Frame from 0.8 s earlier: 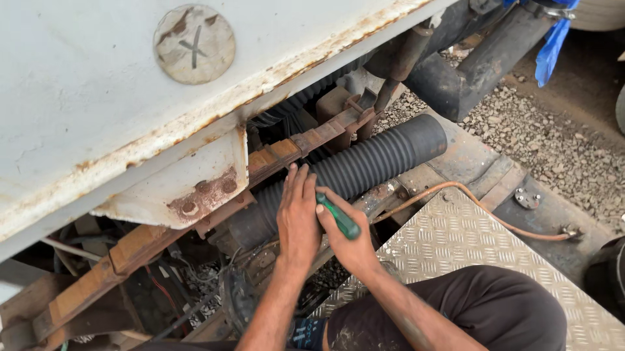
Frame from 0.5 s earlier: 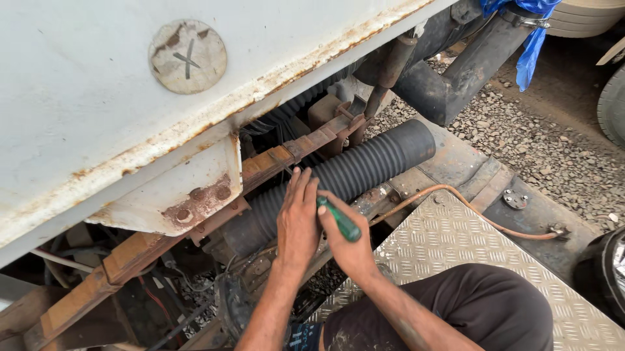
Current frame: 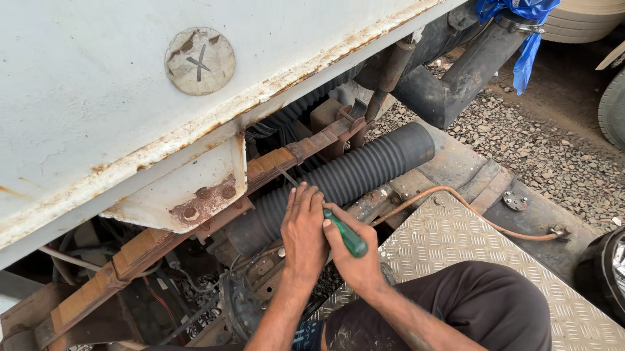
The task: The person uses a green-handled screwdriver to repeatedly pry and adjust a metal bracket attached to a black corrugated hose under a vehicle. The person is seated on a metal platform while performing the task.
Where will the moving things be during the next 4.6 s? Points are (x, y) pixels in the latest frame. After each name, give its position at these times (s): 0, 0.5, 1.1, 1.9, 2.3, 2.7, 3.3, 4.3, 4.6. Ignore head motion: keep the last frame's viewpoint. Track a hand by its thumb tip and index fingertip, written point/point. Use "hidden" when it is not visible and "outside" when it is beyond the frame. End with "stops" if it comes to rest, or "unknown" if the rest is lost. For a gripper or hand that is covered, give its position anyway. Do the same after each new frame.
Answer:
green-handled screwdriver: (329, 215) (319, 207) (354, 191) (343, 216) (479, 134) (499, 163) (380, 182) (307, 254) (320, 249)
left hand: (318, 207)/(317, 191) (311, 203)/(312, 191) (272, 166)/(275, 158) (138, 181)/(166, 180) (158, 170)/(182, 166) (196, 176)/(215, 174) (263, 203)/(268, 211) (280, 208)/(287, 208) (286, 220)/(278, 199)
right hand: (327, 221)/(325, 205) (322, 223)/(328, 201) (356, 203)/(349, 202) (347, 202)/(350, 223) (530, 124)/(511, 154) (560, 149)/(561, 196) (395, 176)/(408, 201) (297, 237)/(299, 258) (309, 237)/(313, 259)

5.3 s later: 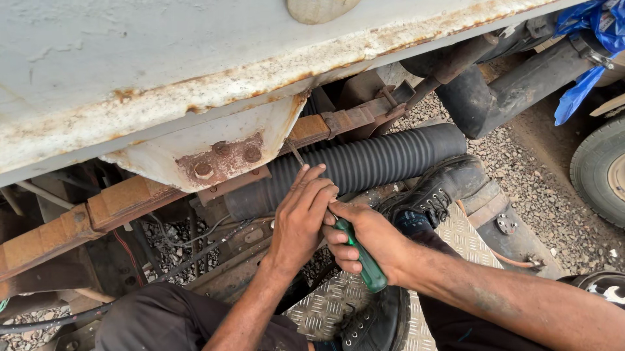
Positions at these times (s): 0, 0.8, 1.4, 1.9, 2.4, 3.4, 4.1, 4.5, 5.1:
green-handled screwdriver: (339, 223) (335, 224) (323, 197) (317, 198) (310, 203) (309, 173) (304, 175) (319, 168) (337, 175)
left hand: (328, 209)/(333, 190) (322, 205)/(332, 182) (313, 183)/(323, 163) (309, 186)/(318, 164) (304, 183)/(312, 162) (298, 161)/(310, 139) (296, 163)/(299, 149) (316, 145)/(321, 133) (329, 156)/(334, 146)
right hand: (332, 203)/(332, 223) (325, 203)/(332, 225) (315, 173)/(316, 194) (307, 173)/(309, 193) (304, 174)/(304, 191) (319, 173)/(299, 155) (312, 181)/(299, 158) (321, 171)/(308, 147) (340, 176)/(323, 152)

